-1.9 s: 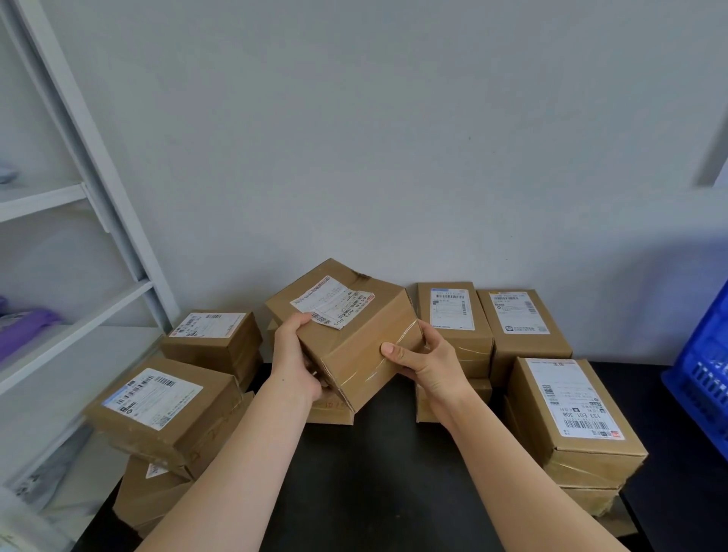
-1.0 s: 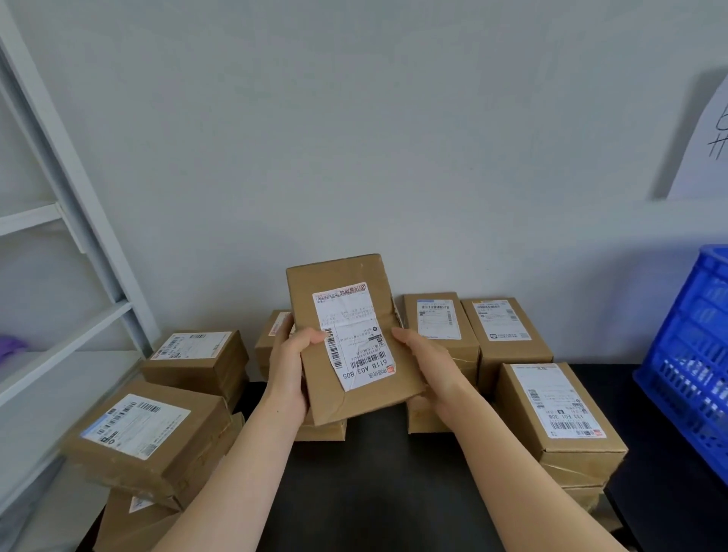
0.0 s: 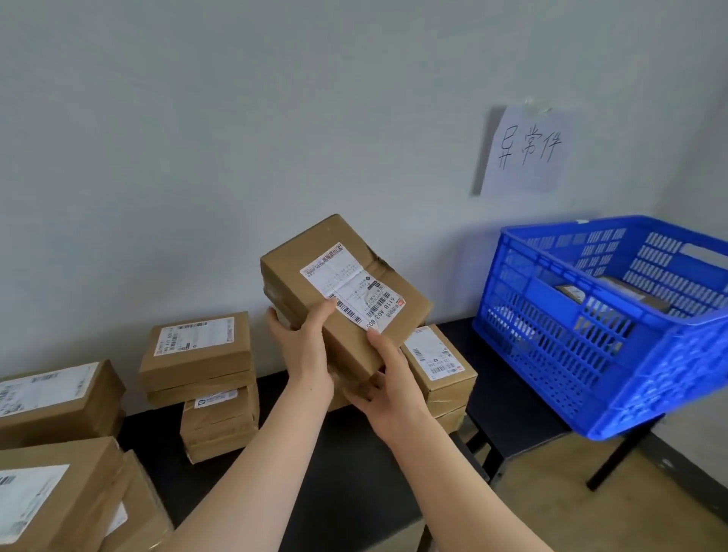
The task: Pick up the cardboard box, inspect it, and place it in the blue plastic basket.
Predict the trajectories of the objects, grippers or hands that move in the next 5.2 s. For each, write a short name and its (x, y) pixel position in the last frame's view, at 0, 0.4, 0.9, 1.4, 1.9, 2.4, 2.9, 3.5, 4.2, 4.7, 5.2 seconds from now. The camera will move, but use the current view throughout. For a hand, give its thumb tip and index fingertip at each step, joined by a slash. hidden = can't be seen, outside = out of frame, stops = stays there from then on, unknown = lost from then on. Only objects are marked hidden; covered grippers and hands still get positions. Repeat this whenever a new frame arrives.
dented cardboard box with white label: (344, 296) (446, 282) (626, 228) (708, 191) (643, 250) (627, 315) (619, 321) (618, 335) (624, 347) stops
left hand: (330, 299)/(280, 300) (383, 265)/(370, 274) (542, 243)/(517, 254) (597, 185)/(600, 193) (629, 239)/(612, 249) (620, 311)/(597, 313) (605, 318)/(599, 324) (605, 329)/(581, 338) (590, 319)/(574, 316) (573, 255)/(562, 252) (568, 233)/(557, 226)
right hand: (360, 333)/(371, 331) (464, 316)/(471, 314) (610, 246)/(627, 268) (693, 196)/(689, 203) (638, 259)/(628, 258) (634, 296)/(605, 297) (643, 335)/(616, 337) (625, 329)/(607, 329) (606, 321)/(588, 322) (587, 263)/(576, 264) (581, 241)/(565, 239)

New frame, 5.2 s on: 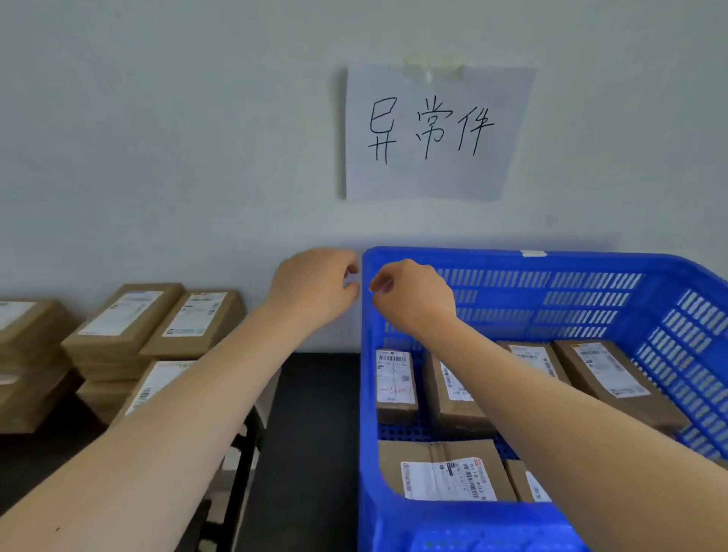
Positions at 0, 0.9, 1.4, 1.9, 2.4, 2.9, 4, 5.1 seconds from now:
small cardboard box with red-marked white label: (25, 330) (25, 330) (25, 330) (23, 341) (61, 353) (46, 351) (87, 451) (89, 470)
left hand: (355, 275)/(358, 260) outside outside outside outside outside outside outside
right hand: (382, 291)/(369, 283) outside outside outside (15, 306)/(43, 295) outside/(17, 311) outside/(3, 445) outside/(41, 441)

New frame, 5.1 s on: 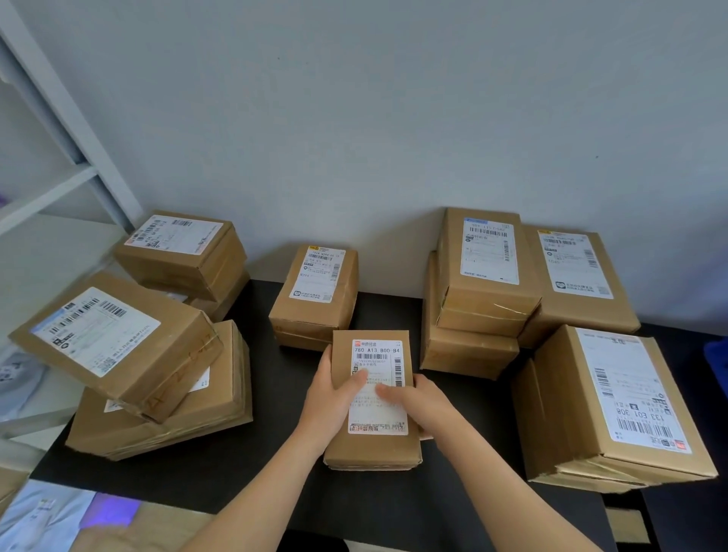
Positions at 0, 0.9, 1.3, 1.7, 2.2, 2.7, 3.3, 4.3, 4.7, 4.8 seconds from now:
left hand: (365, 367)/(339, 341) (357, 360)/(342, 361) (330, 350)/(336, 352) (342, 345)/(326, 331) (365, 348)/(336, 320) (370, 345)/(350, 331) (369, 346)/(349, 334) (366, 347)/(351, 335) (342, 337)/(339, 340) (333, 343)/(336, 345)
right hand: (372, 388)/(393, 379) (377, 391)/(386, 383) (385, 389)/(392, 390) (399, 374)/(400, 365) (383, 347)/(409, 335) (375, 352)/(405, 338) (374, 355)/(403, 339) (373, 358)/(403, 341) (379, 353)/(418, 320) (371, 353)/(415, 317)

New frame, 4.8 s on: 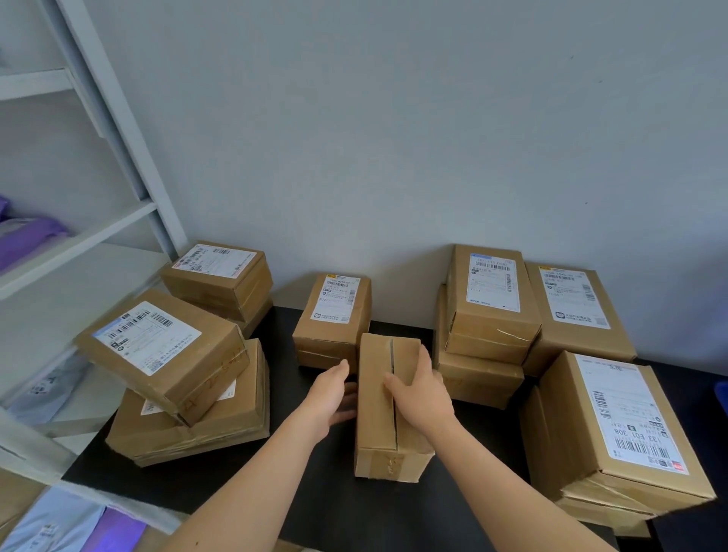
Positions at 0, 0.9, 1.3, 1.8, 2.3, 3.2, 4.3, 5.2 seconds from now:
small cardboard box with red-marked white label: (392, 406) (378, 408) (373, 411) (377, 416) (377, 415) (377, 416) (382, 396) (383, 373)
left hand: (348, 361)/(351, 364) (347, 374)/(336, 379) (359, 370)/(341, 371) (377, 390)/(349, 373) (375, 392)/(351, 376) (372, 393)/(352, 387) (341, 338)/(343, 354) (376, 337)/(354, 328)
right hand: (383, 372)/(424, 340) (362, 387)/(406, 342) (378, 388)/(407, 362) (375, 398)/(408, 379) (378, 403)/(404, 387) (378, 402)/(398, 394) (413, 335)/(418, 353) (391, 339)/(416, 330)

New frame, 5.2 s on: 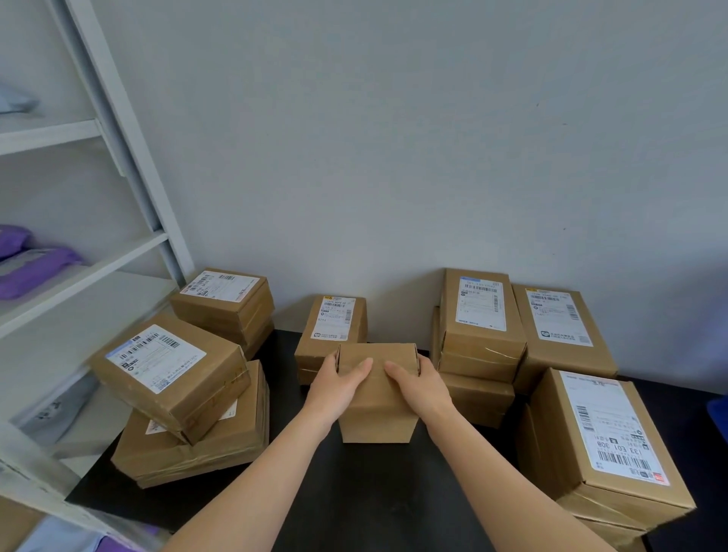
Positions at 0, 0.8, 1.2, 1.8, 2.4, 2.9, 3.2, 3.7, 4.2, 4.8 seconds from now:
small cardboard box with red-marked white label: (378, 392) (377, 387) (377, 387) (377, 387) (378, 388) (380, 387) (388, 384) (388, 388) (385, 405) (384, 405)
left hand: (370, 356)/(351, 349) (369, 346)/(354, 344) (368, 348)/(356, 344) (368, 345)/(349, 348) (331, 381)/(334, 366) (364, 424)/(352, 399) (372, 407)/(354, 386) (366, 395)/(358, 384) (362, 369)/(360, 386) (371, 364)/(354, 361)
right hand: (385, 359)/(410, 351) (384, 350)/(405, 349) (385, 351)/(402, 352) (383, 349)/(411, 347) (434, 371)/(426, 363) (404, 445)/(412, 403) (411, 451)/(425, 398) (391, 445)/(425, 393) (395, 390)/(414, 395) (399, 367)/(427, 366)

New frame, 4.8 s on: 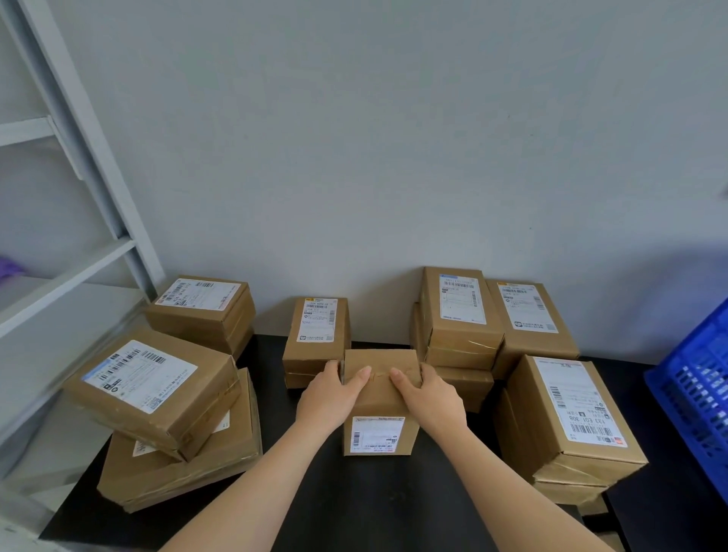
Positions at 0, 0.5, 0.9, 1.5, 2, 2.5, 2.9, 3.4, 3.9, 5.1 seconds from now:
small cardboard box with red-marked white label: (381, 401) (380, 398) (381, 399) (381, 400) (381, 399) (370, 406) (367, 414) (354, 401) (346, 379) (437, 452)
left hand: (367, 364)/(347, 361) (375, 362)/(348, 344) (375, 366)/(351, 349) (373, 366)/(351, 349) (373, 365)/(352, 348) (352, 366)/(342, 353) (331, 356)/(330, 346) (326, 367)/(314, 360) (313, 364)/(305, 370) (431, 440)/(404, 428)
right hand: (394, 364)/(417, 361) (392, 365)/(416, 343) (390, 369)/(415, 352) (388, 370)/(415, 352) (390, 368)/(418, 352) (374, 442)/(397, 367) (376, 384)/(400, 364) (395, 368)/(398, 363) (377, 404)/(404, 384) (460, 421)/(502, 403)

